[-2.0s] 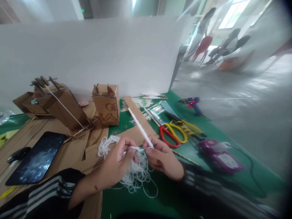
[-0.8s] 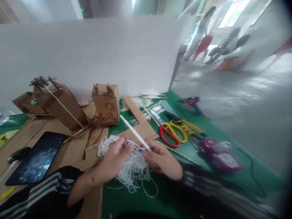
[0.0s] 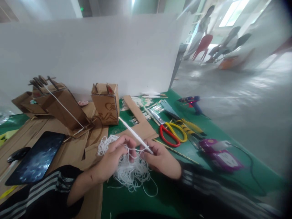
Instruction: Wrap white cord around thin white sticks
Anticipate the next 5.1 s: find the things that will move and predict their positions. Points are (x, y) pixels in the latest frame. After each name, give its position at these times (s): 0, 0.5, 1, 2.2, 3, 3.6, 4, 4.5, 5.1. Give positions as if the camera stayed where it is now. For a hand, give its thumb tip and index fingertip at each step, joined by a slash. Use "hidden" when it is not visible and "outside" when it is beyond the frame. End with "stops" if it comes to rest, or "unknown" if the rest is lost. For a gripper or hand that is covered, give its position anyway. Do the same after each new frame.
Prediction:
left hand: (128, 149)/(134, 146) (136, 169)/(133, 154) (134, 153)/(132, 154) (134, 149)/(134, 149) (136, 152)/(135, 152) (132, 149)/(133, 148) (132, 151)/(132, 149) (138, 151)/(137, 153) (134, 148)/(129, 148)
right hand: (138, 153)/(143, 153) (140, 150)/(143, 150) (138, 154)/(142, 151) (139, 152)/(143, 153) (138, 154)/(143, 154) (136, 154)/(141, 155) (141, 146)/(144, 151) (136, 155)/(140, 152) (140, 146)/(146, 149)

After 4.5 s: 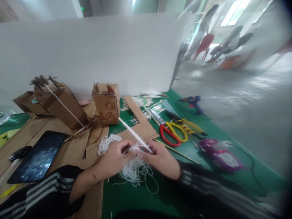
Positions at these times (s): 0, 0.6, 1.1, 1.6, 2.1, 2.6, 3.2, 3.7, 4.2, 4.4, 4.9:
thin stick wrapped in white cord: (137, 137) (139, 131) (138, 135) (139, 133) (143, 128) (146, 122) (142, 127) (136, 136) (137, 136) (138, 135) (142, 135)
left hand: (138, 151)/(137, 152) (135, 148)/(130, 148) (138, 150)/(140, 148) (138, 150)/(135, 150) (132, 150)/(133, 150) (134, 153)/(135, 151) (140, 152)/(144, 155) (138, 149)/(141, 151) (137, 149)/(138, 155) (136, 148)/(137, 154) (139, 153)/(139, 151)
right hand: (137, 155)/(140, 151) (141, 146)/(147, 149) (138, 152)/(138, 150) (140, 148)/(144, 150) (144, 143)/(148, 144) (148, 136)/(147, 140) (145, 139)/(140, 147) (141, 146)/(145, 157) (142, 153)/(147, 160) (143, 150)/(151, 159) (137, 158)/(142, 154)

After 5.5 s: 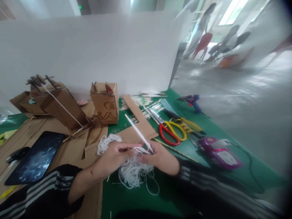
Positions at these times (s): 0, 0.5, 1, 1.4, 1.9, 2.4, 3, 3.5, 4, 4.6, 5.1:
thin stick wrapped in white cord: (141, 134) (141, 133) (142, 132) (142, 132) (145, 130) (143, 126) (135, 128) (142, 146) (138, 137) (106, 127) (112, 134)
tangled bundle of white cord: (135, 170) (135, 170) (135, 169) (136, 167) (139, 166) (137, 167) (136, 170) (136, 166) (137, 167) (136, 163) (137, 162)
left hand: (138, 150)/(141, 146) (137, 147)/(141, 145) (135, 153)/(137, 148) (128, 143)/(128, 153) (141, 171)/(135, 161) (133, 159)/(131, 163) (135, 145)/(138, 155) (131, 139)/(133, 150) (144, 138)/(151, 125) (115, 126)/(123, 126) (118, 133)/(127, 129)
right hand: (136, 159)/(137, 152) (138, 153)/(141, 152) (139, 153)/(142, 151) (140, 154)/(143, 153) (140, 150)/(144, 149) (147, 135)/(144, 147) (150, 133)/(147, 138) (156, 134)/(163, 144) (149, 136)/(149, 150) (158, 127)/(159, 137) (152, 135)/(145, 133)

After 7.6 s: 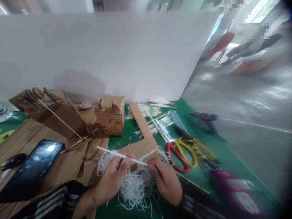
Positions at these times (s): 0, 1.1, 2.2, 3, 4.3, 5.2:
thin stick wrapped in white cord: (124, 157) (125, 161) (126, 161) (124, 160) (122, 162) (120, 163)
tangled bundle of white cord: (136, 184) (137, 190) (138, 189) (138, 189) (138, 193) (137, 192)
right hand: (151, 166)/(147, 170) (154, 168)/(152, 171) (155, 171)/(153, 175) (153, 172)/(151, 175) (153, 174)/(151, 178) (151, 172)/(150, 178)

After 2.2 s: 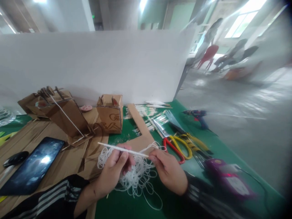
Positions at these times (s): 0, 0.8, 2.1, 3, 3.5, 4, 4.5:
thin stick wrapped in white cord: (125, 150) (123, 149) (121, 150) (120, 152) (120, 152) (121, 153) (116, 162)
left hand: (127, 151)/(129, 150) (128, 151)/(129, 150) (129, 152)/(131, 152) (129, 155)/(132, 154) (131, 156)/(132, 155) (131, 157)/(133, 156) (131, 156)/(135, 157)
right hand: (151, 157)/(150, 162) (150, 158)/(148, 161) (149, 159)/(148, 164) (148, 159)/(147, 165) (147, 160)/(145, 163) (146, 162)/(145, 164) (134, 180)/(136, 167)

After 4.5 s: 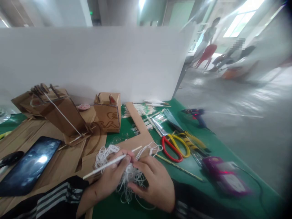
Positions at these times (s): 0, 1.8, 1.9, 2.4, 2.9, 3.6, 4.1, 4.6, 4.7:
thin stick wrapped in white cord: (114, 161) hidden (115, 167) (115, 169) (120, 175) (116, 176) (114, 167) (114, 169) (116, 171)
tangled bundle of white cord: (130, 176) (135, 162) (135, 165) (132, 164) (133, 168) (138, 166) (135, 172) (137, 168) (138, 169)
right hand: (132, 179)/(134, 166) (155, 155)/(150, 147) (151, 158)/(146, 144) (140, 163)/(139, 166) (143, 170)/(138, 172) (147, 160)/(145, 157) (142, 165)/(142, 170) (141, 169)/(140, 160) (138, 170)/(138, 165)

